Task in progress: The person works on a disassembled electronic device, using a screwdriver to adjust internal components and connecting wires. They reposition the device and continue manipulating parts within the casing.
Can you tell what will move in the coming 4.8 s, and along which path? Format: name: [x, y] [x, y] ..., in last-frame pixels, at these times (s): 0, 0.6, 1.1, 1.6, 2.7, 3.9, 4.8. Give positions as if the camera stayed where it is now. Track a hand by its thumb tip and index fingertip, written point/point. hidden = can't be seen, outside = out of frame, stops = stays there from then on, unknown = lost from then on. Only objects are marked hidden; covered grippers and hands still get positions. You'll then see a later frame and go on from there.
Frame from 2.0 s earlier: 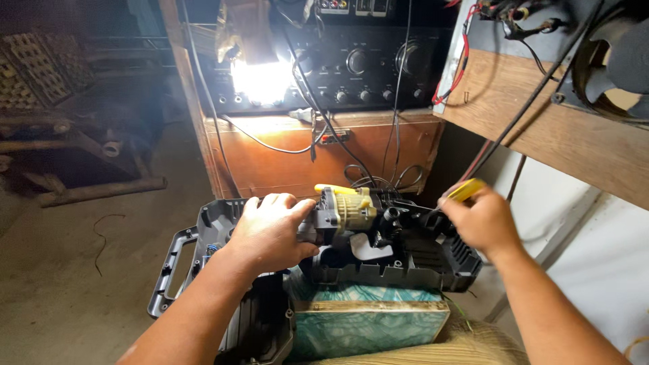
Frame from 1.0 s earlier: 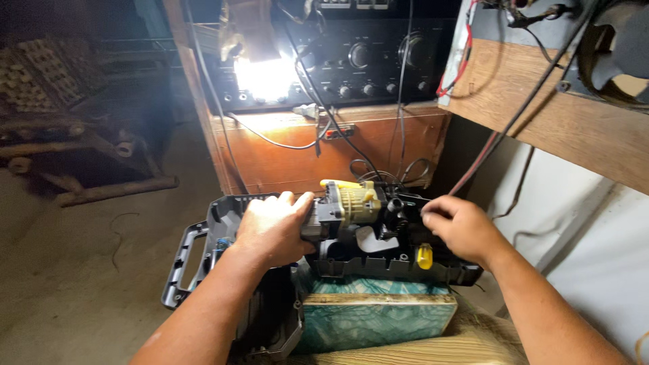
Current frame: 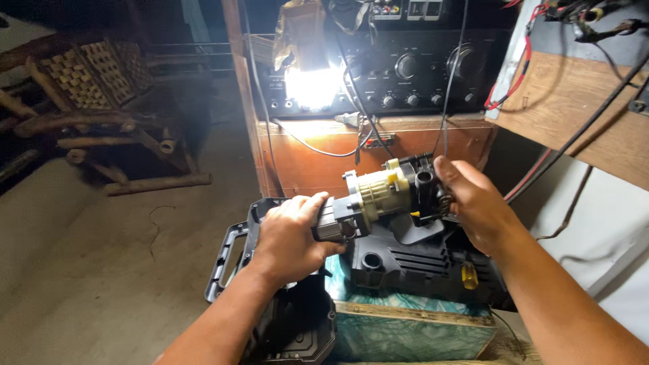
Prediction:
motor and pump assembly: [365, 201] [327, 192] [322, 185] [323, 203] [342, 174] [343, 187] [309, 208]
black casing half with carry handle: [287, 299] [287, 299] [287, 299] [278, 299] [284, 292] [284, 292] [283, 267]
left hand: [340, 251]/[323, 196] [311, 241]/[306, 212] [299, 232]/[305, 216] [260, 242]/[238, 221] [270, 280]/[261, 264] [254, 204]/[260, 200] [237, 183]/[239, 183]
right hand: [445, 161]/[425, 175] [367, 186]/[396, 157] [315, 200]/[316, 179] [314, 201]/[315, 197] [341, 163]/[339, 164] [340, 173]/[336, 175] [308, 183]/[305, 190]

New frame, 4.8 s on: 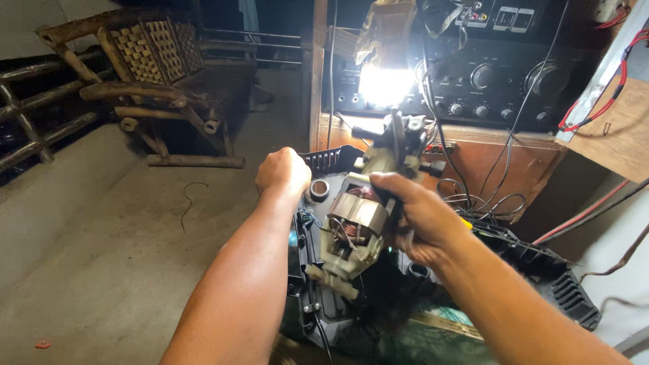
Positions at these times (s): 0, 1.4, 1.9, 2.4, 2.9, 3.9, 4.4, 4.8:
motor and pump assembly: [373, 201] [373, 236] [365, 236] [357, 236] [351, 246] [349, 251] [348, 255] [341, 251]
black casing half with carry handle: [330, 253] [340, 272] [338, 265] [337, 266] [339, 274] [347, 280] [341, 280] [334, 270]
left hand: [295, 165]/[294, 165] [301, 209]/[304, 212] [298, 190]/[306, 192] [297, 191]/[307, 192] [295, 203]/[312, 211] [362, 242]/[337, 202] [365, 246]/[359, 209] [348, 234]/[354, 210]
right hand: [378, 176]/[370, 183] [366, 215]/[364, 220] [353, 211]/[362, 221] [335, 213]/[369, 213] [325, 220]/[354, 218] [390, 245]/[384, 239] [465, 206]/[464, 201] [508, 282]/[515, 277]

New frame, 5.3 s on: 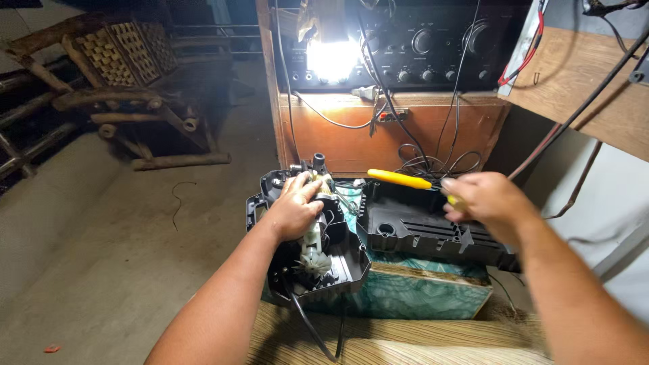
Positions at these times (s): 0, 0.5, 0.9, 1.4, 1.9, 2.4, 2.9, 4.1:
yellow-handled screwdriver: [455, 202] [327, 186] [260, 178] [228, 205] [229, 213] [240, 214] [232, 211] [260, 254]
motor and pump assembly: [314, 223] [310, 244] [310, 244] [302, 223] [305, 222] [302, 208] [308, 219] [308, 218]
black casing half with carry handle: [307, 245] [299, 246] [299, 246] [287, 245] [294, 245] stops
left hand: [318, 207]/[318, 182] [331, 207]/[326, 164] [264, 184]/[267, 180] [236, 192]/[234, 195] [250, 204]/[248, 205] [257, 213]/[254, 212] [244, 206]/[241, 206] [269, 264]/[269, 252]
right hand: [448, 185]/[446, 198] [337, 170]/[329, 180] [321, 225]/[325, 202] [309, 310]/[316, 226] [319, 308]/[315, 223] [293, 252]/[286, 233] [320, 226]/[301, 209] [309, 234]/[305, 226]

